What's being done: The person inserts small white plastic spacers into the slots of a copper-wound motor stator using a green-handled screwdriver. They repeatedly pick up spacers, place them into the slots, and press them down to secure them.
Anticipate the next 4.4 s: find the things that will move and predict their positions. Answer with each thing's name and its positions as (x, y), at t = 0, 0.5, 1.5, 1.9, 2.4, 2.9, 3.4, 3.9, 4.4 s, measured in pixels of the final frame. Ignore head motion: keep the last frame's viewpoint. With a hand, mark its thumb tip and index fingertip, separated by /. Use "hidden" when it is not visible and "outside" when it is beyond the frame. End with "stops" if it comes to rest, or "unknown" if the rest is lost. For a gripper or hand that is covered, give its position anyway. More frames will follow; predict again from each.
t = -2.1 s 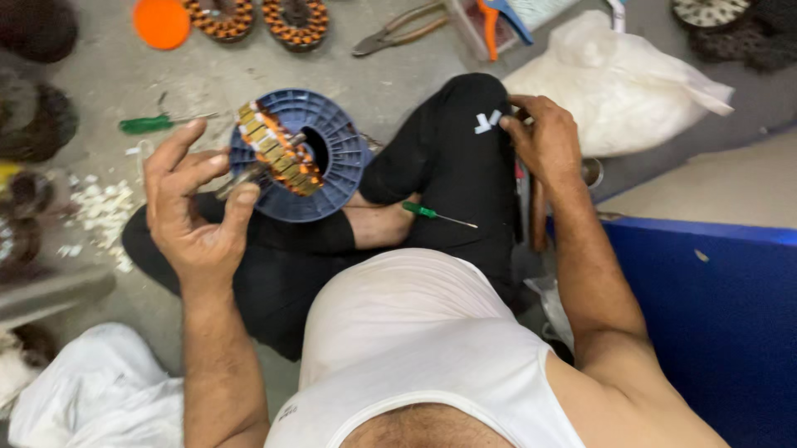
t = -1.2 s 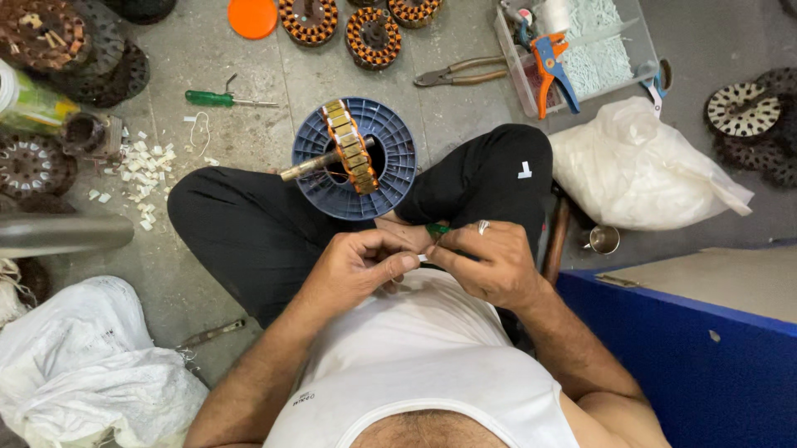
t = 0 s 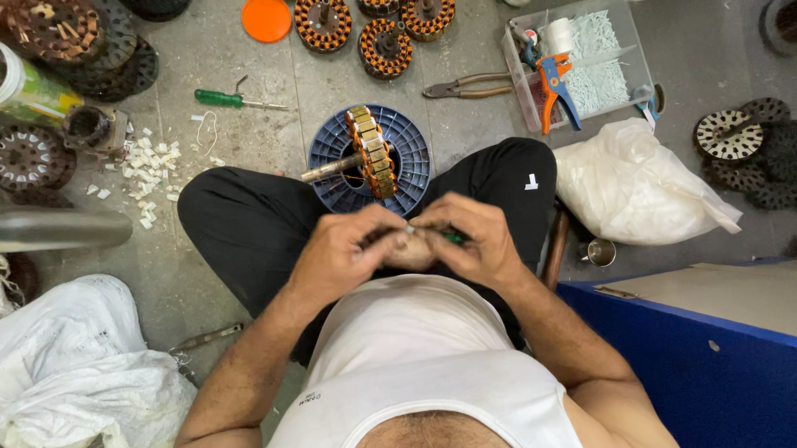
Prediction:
green-handled screwdriver: (457, 238) (457, 238) (457, 238) (457, 238) (457, 238) (457, 238) (457, 238) (436, 240) (441, 226)
small white plastic spacer: (410, 229) (395, 156) (386, 158) (383, 155) (382, 158) (383, 161) (377, 163) hidden hidden
left hand: (405, 238)/(403, 225) (370, 171)/(365, 113) (366, 171)/(365, 119) (368, 173)/(363, 119) (365, 174)/(364, 123) (365, 180)/(362, 127) (359, 177)/(361, 128) (386, 217)/(361, 111) (380, 194)/(359, 106)
right hand: (429, 233)/(420, 218) (403, 168)/(403, 151) (396, 166)/(396, 153) (392, 167)/(394, 155) (384, 164)/(388, 153) (392, 161)/(392, 151) (380, 160)/(391, 145) (433, 254)/(437, 235) (444, 236)/(453, 222)

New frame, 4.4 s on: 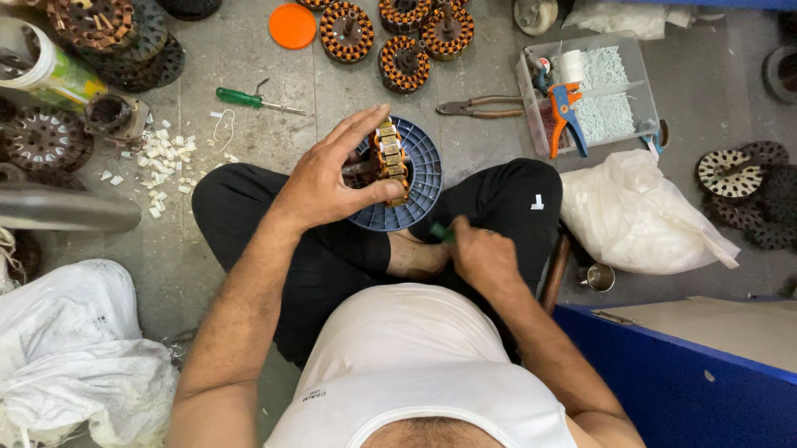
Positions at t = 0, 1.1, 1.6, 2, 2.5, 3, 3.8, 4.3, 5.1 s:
green-handled screwdriver: (447, 235) (445, 170) (459, 152) (463, 177) (462, 171) (437, 147) (445, 148) (440, 111) (446, 130)
left hand: (398, 196)/(383, 111) (382, 178)/(388, 112) (379, 174)/(386, 115) (379, 176)/(387, 118) (392, 196)/(376, 125) (399, 201)/(378, 163) (395, 201)/(380, 168) stops
right hand: (450, 245)/(460, 232) (415, 171)/(453, 152) (425, 162)/(463, 142) (426, 173)/(463, 160) (426, 172)/(461, 154) (419, 159)/(423, 133) (415, 158)/(437, 133) (416, 138)/(443, 84) (419, 151)/(448, 117)

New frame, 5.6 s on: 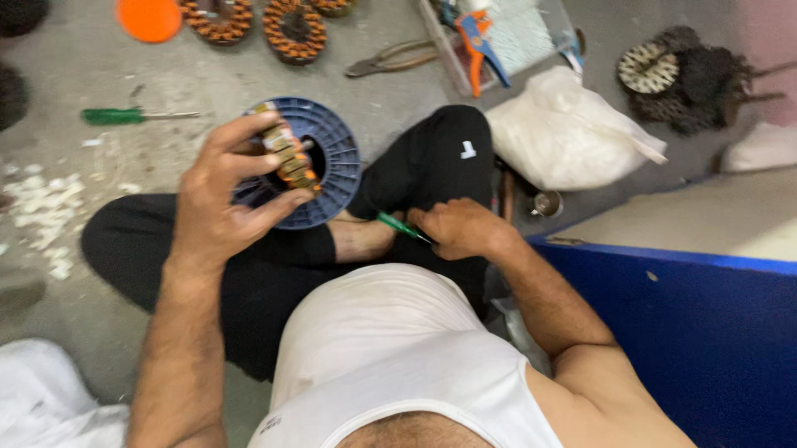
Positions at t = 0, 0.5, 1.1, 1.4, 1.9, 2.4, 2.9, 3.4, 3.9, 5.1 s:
copper-wound motor stator with shaft: (285, 149) (300, 155) (300, 155) (300, 155) (300, 155) (306, 159) stops
green-handled screwdriver: (412, 231) (402, 246) stops
small white plastic spacer: (468, 154) (486, 158) (373, 250) (351, 259) (330, 233) (300, 171) (299, 166) (295, 165) (292, 166) (299, 170)
left hand: (311, 200)/(272, 162) (307, 189)/(257, 160) (376, 258)/(368, 242) (356, 268)/(352, 253) (337, 241)/(325, 235) (297, 181)/(276, 125) (301, 177)/(294, 135) (299, 180)/(293, 136) (303, 181)/(296, 139) (294, 186)/(291, 140)
right hand: (433, 242)/(413, 222) (478, 163)/(494, 157) (396, 247)/(392, 232) (379, 255)/(374, 245) (360, 232)/(352, 216) (330, 172)/(325, 156) (328, 167)/(324, 157) (329, 168)/(322, 152) (322, 168)/(322, 155) (326, 162)/(324, 153)

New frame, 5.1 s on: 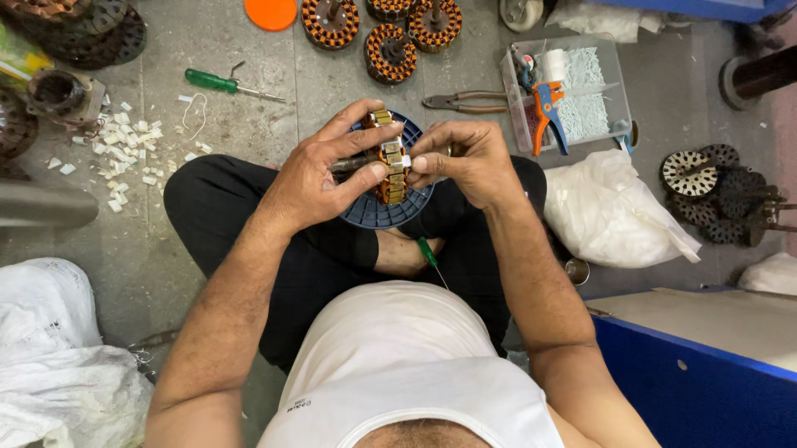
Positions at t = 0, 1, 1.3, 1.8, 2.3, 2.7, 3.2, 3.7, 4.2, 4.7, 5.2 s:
green-handled screwdriver: (433, 261) (433, 261) (428, 253) (430, 257) (501, 199) (477, 174) (457, 169) (474, 176) (475, 166) (437, 146) (450, 141)
left hand: (386, 175)/(396, 131) (383, 169)/(395, 124) (399, 212)/(382, 105) (395, 183)/(381, 95) (388, 174)/(386, 97) (388, 175)/(399, 108) (385, 173)/(399, 118) (381, 173)/(397, 120) (377, 164)/(393, 115) (384, 166)/(392, 120) (386, 163)/(391, 119)
right hand: (417, 160)/(416, 151) (410, 164)/(416, 149) (426, 257)/(434, 237) (433, 259)/(429, 247) (480, 211)/(488, 193) (442, 175)/(480, 156) (419, 169)/(454, 152) (431, 173)/(469, 161) (432, 168)/(469, 153) (411, 156)/(432, 128) (416, 150)/(445, 125)

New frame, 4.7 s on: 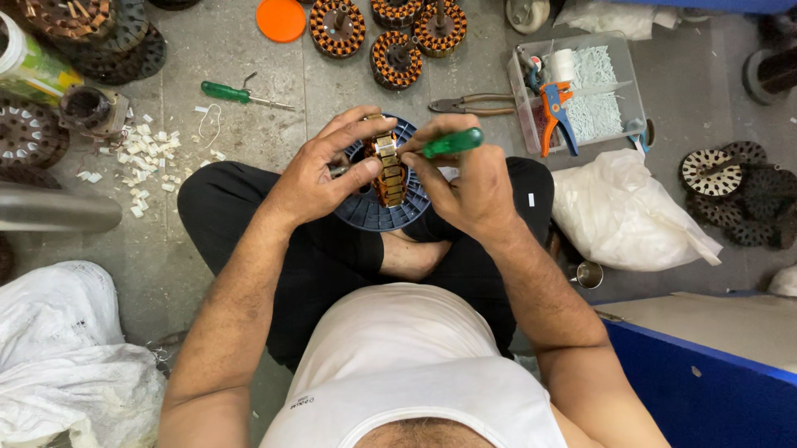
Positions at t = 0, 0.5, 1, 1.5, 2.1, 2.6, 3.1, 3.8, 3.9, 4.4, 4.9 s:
green-handled screwdriver: (433, 148) (447, 143) (453, 113) (454, 141) (435, 263) stops
small white plastic spacer: (530, 199) (530, 199) (530, 199) (530, 199) (530, 199) (529, 199) (448, 252) (420, 248) (427, 225) (408, 162) (403, 162)
left hand: (382, 169)/(389, 125) (384, 166)/(389, 123) (381, 171)/(388, 129) (378, 168)/(385, 127) (384, 168)/(380, 103) (377, 170)/(366, 143) (451, 264)/(451, 245) (423, 253)/(414, 248) (415, 234)/(413, 225) (383, 174)/(383, 121) (381, 173)/(385, 125)
right hand: (407, 158)/(427, 130) (413, 152)/(440, 128) (425, 138)/(451, 100) (422, 153)/(451, 125) (496, 249)/(499, 232) (534, 203)/(541, 195) (455, 253)/(461, 243) (432, 250)/(431, 239) (439, 233)/(434, 217) (416, 173)/(416, 156) (411, 170)/(411, 157)

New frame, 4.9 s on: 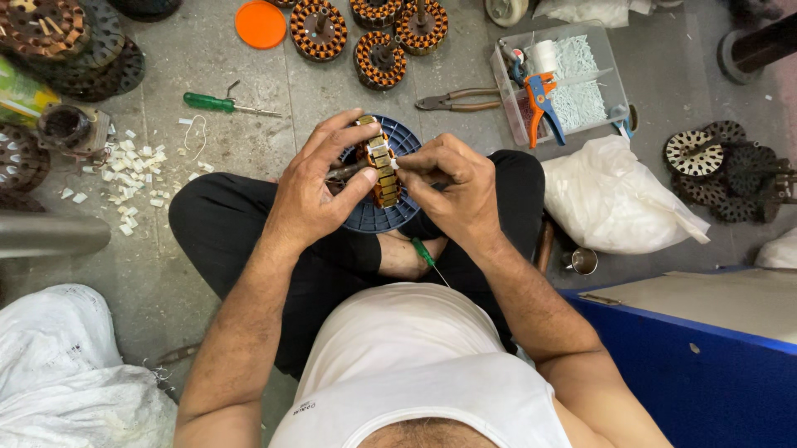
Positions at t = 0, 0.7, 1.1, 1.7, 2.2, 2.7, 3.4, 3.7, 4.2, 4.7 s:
green-handled screwdriver: (431, 260) (431, 260) (431, 260) (431, 260) (431, 260) (431, 260) (427, 259) (428, 266) (482, 188) (446, 174)
left hand: (372, 177)/(374, 128) (373, 179)/(373, 132) (374, 180)/(373, 133) (369, 179)/(369, 132) (371, 183)/(369, 137) (367, 183)/(371, 137) (391, 228)/(365, 119) (391, 209)/(366, 117) (374, 185)/(363, 111) (371, 183)/(367, 116)
right hand: (403, 172)/(402, 159) (401, 172)/(400, 155) (399, 174)/(401, 160) (405, 168)/(399, 145) (396, 169)/(394, 158) (390, 172)/(395, 160) (428, 271)/(434, 250) (432, 276)/(421, 257) (466, 200)/(475, 181) (417, 178)/(442, 159)

